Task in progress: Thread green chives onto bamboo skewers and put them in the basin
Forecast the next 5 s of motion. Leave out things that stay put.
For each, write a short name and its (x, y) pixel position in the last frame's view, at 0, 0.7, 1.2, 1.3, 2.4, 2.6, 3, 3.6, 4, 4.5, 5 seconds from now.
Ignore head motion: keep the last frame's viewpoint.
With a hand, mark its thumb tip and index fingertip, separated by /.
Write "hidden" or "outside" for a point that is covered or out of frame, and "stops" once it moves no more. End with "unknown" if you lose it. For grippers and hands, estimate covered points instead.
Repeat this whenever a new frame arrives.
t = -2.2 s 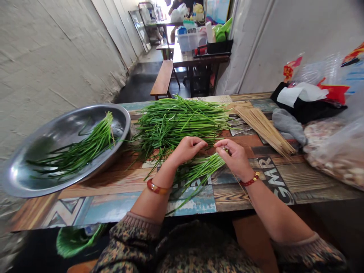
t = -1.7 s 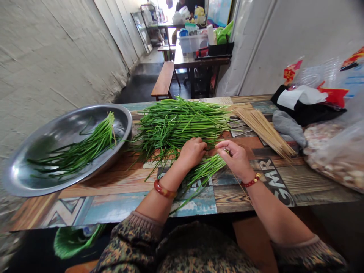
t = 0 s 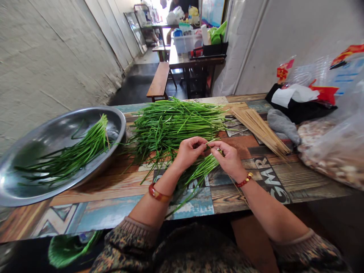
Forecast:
green chive stalk: (208, 143) (208, 143) (208, 144) (208, 143) (208, 144) (209, 145) (208, 146) (211, 150) hidden hidden hidden
left hand: (208, 146)/(208, 146) (208, 146)/(209, 146) (207, 147)/(209, 147) (207, 147)/(209, 147) (206, 148)/(208, 151) (206, 148)/(208, 151) (206, 147)/(209, 150) (209, 151)/(212, 153) (208, 151)/(209, 153) (204, 150)/(205, 153) (202, 148)/(206, 148)
right hand: (212, 150)/(208, 146) (213, 150)/(208, 146) (213, 150)/(212, 136) (213, 150)/(211, 136) (213, 150)/(211, 137) (213, 150)/(211, 141) (213, 150)/(212, 142) (213, 149)/(214, 149) (222, 142)/(212, 146) (211, 150)/(211, 151) (212, 154)/(213, 155)

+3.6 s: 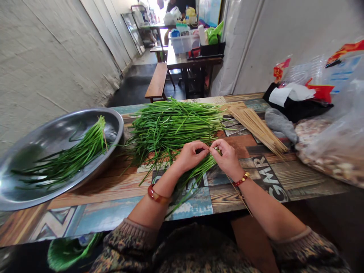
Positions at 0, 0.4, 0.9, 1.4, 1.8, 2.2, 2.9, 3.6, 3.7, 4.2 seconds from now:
left hand: (208, 151)/(210, 153) (206, 151)/(207, 153) (202, 150)/(204, 153) (200, 148)/(204, 148) (198, 150)/(196, 152) (197, 144)/(199, 142) (189, 142)/(192, 140) (194, 145)/(197, 144) (192, 142)/(195, 142) (201, 143)/(205, 131)
right hand: (211, 149)/(212, 149) (220, 142)/(210, 146) (209, 150)/(209, 151) (211, 154)/(211, 155) (211, 154)/(211, 154) (211, 154)/(211, 154) (211, 154)/(211, 155) (213, 147)/(212, 138) (213, 146)/(211, 141) (212, 148)/(209, 145)

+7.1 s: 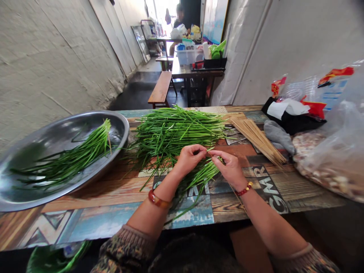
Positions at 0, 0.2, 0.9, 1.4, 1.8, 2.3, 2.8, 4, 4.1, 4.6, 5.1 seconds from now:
bamboo skewer threaded with green chives: (206, 171) (206, 171) (206, 170) (205, 171) (206, 167) (207, 169) (206, 165) (205, 182) (205, 180) (205, 173) (206, 169)
green chive stalk: (208, 150) (207, 150) (208, 151) (211, 157) hidden hidden hidden hidden hidden hidden hidden
green chive stalk: hidden hidden hidden hidden hidden hidden hidden hidden (206, 157) (205, 150) (207, 148)
left hand: (206, 153)/(208, 155) (207, 153)/(208, 155) (207, 154)/(208, 157) (210, 157)/(211, 160) (209, 154)/(209, 158) (209, 159)/(210, 159) (208, 157)/(208, 152) (202, 159)/(205, 157) (204, 161)/(207, 157) (200, 152)/(202, 151) (205, 150)/(207, 151)
right hand: (213, 158)/(208, 153) (213, 158)/(208, 153) (213, 158)/(211, 149) (212, 157)/(213, 155) (217, 153)/(213, 153) (215, 154)/(213, 154) (211, 157)/(211, 160) (212, 171)/(211, 169) (212, 170)/(211, 169) (212, 162)/(210, 161) (214, 156)/(210, 155)

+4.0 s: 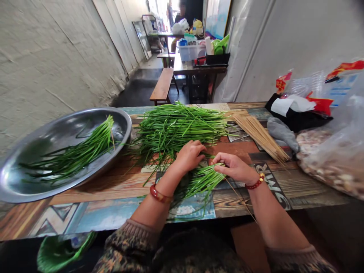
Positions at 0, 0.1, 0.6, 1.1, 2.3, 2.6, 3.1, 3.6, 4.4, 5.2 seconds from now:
bamboo skewer threaded with green chives: (207, 177) (207, 176) (207, 170) (208, 165) (207, 166) (207, 167) (207, 166) (207, 166) (205, 167) (205, 146)
green chive stalk: hidden (208, 154) (207, 146) (209, 144) (210, 146) (210, 146) (210, 147) (212, 149) (211, 153) hidden
left hand: (204, 156)/(207, 153) (205, 157)/(208, 154) (202, 148)/(203, 148) (207, 146)/(209, 148) (207, 148)/(210, 150) (209, 149)/(211, 153) (211, 150)/(210, 155) (212, 152)/(211, 157) (212, 153)/(210, 159) (207, 130)/(206, 130)
right hand: (214, 167)/(213, 166) (214, 166)/(213, 165) (214, 158)/(211, 157) (216, 153)/(212, 152) (215, 153)/(210, 150) (215, 153)/(210, 151) (215, 154)/(212, 152) (215, 152)/(217, 143) (212, 153)/(213, 152) (221, 137)/(216, 140)

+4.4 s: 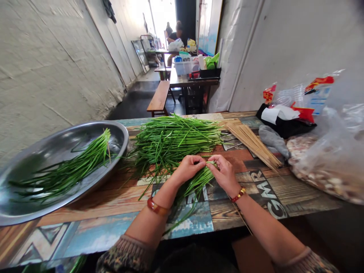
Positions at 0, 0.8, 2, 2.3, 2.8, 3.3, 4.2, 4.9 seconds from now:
bamboo skewer threaded with green chives: (202, 177) (200, 156) (203, 157) (201, 145) (191, 158) (205, 186) (200, 194) (199, 178)
left hand: (208, 163)/(206, 169) (202, 141)/(201, 141) unknown
right hand: (208, 163)/(209, 162) (215, 147)/(211, 151) (220, 139)/(216, 145) (226, 129)/(220, 134) (208, 165)/(207, 164) (219, 184)/(216, 175) (214, 187)/(212, 185) (210, 163)/(206, 165)

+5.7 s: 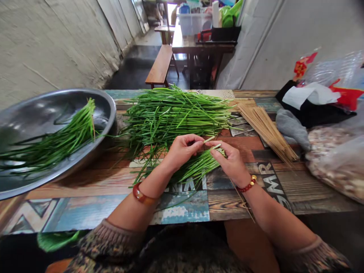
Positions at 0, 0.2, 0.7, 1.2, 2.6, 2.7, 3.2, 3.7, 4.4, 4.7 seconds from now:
green chive stalk: (206, 141) (207, 142) (208, 142) (209, 141) (210, 145) (209, 146) (209, 147) (209, 146) (210, 148) hidden
right hand: (213, 151)/(206, 146) (212, 152)/(206, 147) (211, 152)/(205, 147) (211, 152)/(206, 147) (211, 152)/(214, 136) (211, 153)/(212, 138) (210, 154)/(212, 143) (211, 155)/(210, 143) (211, 154)/(211, 145) (209, 153)/(212, 146)

